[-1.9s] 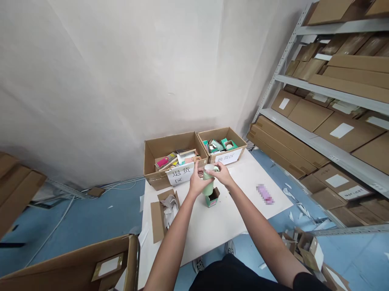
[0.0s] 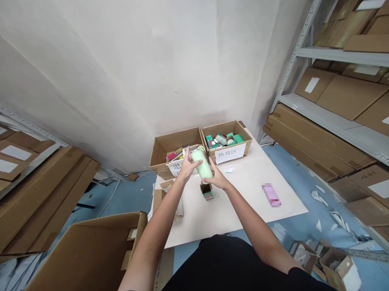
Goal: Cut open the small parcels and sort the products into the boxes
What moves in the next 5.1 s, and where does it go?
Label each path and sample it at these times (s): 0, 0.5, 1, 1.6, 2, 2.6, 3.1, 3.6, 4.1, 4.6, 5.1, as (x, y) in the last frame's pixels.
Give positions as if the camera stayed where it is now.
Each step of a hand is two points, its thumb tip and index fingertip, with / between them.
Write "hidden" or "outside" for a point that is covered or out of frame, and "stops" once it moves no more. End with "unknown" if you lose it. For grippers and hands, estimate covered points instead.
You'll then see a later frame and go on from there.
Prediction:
light green bottle: (202, 163) (201, 168) (201, 176) (206, 184) (207, 190) hidden hidden hidden hidden hidden hidden
green and white product box: (207, 191) (207, 191) (207, 191) (209, 193) (208, 193) (209, 193) (209, 192) (210, 162) (219, 132) (209, 141) (211, 140)
left hand: (203, 160)/(188, 146) (203, 161)/(190, 148) (203, 169)/(197, 159) (208, 186)/(205, 176) (202, 187)/(200, 184) (206, 193)/(207, 188) (207, 195)/(207, 189) (205, 164)/(204, 157) (212, 133)/(211, 122) (202, 139)/(203, 129) (173, 176)/(172, 165)
right hand: (202, 181)/(208, 157) (200, 179)/(209, 159) (211, 184)/(212, 176) (211, 187)/(213, 189) (211, 185)/(213, 189) (209, 196)/(209, 189) (210, 195)/(210, 188) (210, 164)/(211, 159) (218, 131)/(217, 124) (214, 141)/(214, 132) (187, 170)/(183, 160)

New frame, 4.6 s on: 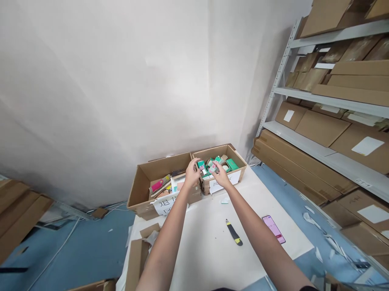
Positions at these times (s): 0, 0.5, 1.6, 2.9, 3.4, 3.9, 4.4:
open cardboard parcel with packing paper: (142, 252) (142, 252) (178, 235) outside hidden hidden hidden
left hand: (199, 170)/(200, 160) (163, 225)/(163, 208) (171, 270)/(175, 266) outside unknown
right hand: (212, 173)/(211, 162) (182, 213)/(177, 200) (193, 262)/(189, 259) outside (285, 270)/(282, 249) outside outside

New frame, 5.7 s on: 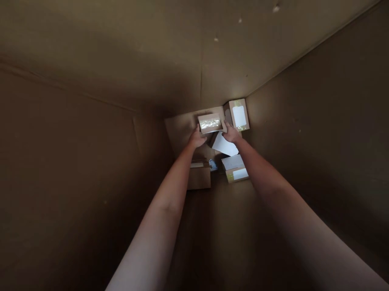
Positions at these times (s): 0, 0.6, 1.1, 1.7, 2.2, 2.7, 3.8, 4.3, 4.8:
small taped cardboard parcel: (210, 124) (211, 120) (190, 187) (197, 183) (194, 192) (194, 195) (201, 198) stops
small cardboard parcel with white label: (238, 116) (238, 116) (238, 116) (238, 116) (238, 116) (238, 116) (233, 117) (230, 117) (224, 118)
right hand: (222, 134)/(224, 120) (219, 131)/(221, 114) (208, 193)/(204, 175) (209, 211)/(208, 207) (196, 216)/(200, 213) (205, 203)/(206, 205) unknown

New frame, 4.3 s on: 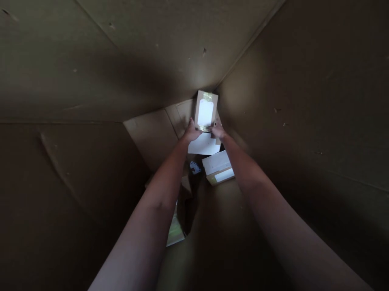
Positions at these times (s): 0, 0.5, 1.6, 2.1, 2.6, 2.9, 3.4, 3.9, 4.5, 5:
small cardboard parcel with white label: (206, 112) (196, 116) hidden hidden outside outside outside outside outside outside
left hand: (202, 132)/(193, 116) (192, 135)/(189, 129) unknown

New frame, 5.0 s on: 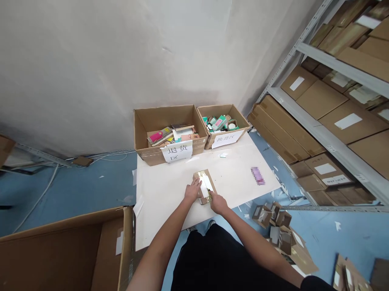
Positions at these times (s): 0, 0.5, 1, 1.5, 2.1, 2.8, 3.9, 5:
small cardboard parcel with white label: (204, 186) (207, 183) (213, 184) stops
black and yellow utility knife: (210, 194) (228, 190) (241, 186) (231, 177) (230, 181) (225, 174) (234, 177) (230, 174)
left hand: (201, 198)/(204, 181) (210, 192)/(205, 179) (218, 193)/(218, 181) (219, 188)/(216, 177) (219, 188)/(216, 178) (211, 190)/(204, 181) (220, 187)/(215, 177) (219, 186)/(214, 178)
right hand: (212, 203)/(209, 192) (229, 194)/(227, 187) (238, 184)/(240, 183) (232, 179)/(231, 178) (235, 187)/(231, 182) (219, 177)/(225, 173) (231, 174)/(232, 177) (227, 173)/(229, 178)

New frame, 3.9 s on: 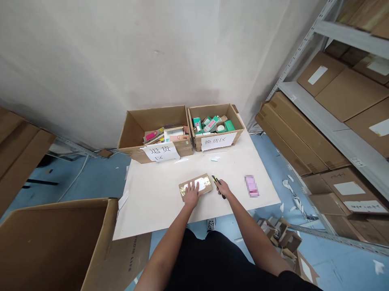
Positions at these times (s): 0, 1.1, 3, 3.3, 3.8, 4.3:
small cardboard parcel with white label: (195, 188) (195, 187) (196, 187) (200, 187) (183, 189) (162, 193)
black and yellow utility knife: (218, 185) (214, 181) (210, 192) (211, 178) (200, 192) (169, 200)
left hand: (201, 193)/(199, 183) (200, 193)/(197, 183) (189, 190)/(187, 181) (198, 196)/(196, 187) (179, 198)/(177, 190) (154, 200)/(154, 186)
right hand: (215, 182)/(216, 185) (211, 180)/(213, 185) (203, 190)/(208, 191) (207, 177)/(209, 178) (197, 185)/(197, 189) (164, 196)/(166, 196)

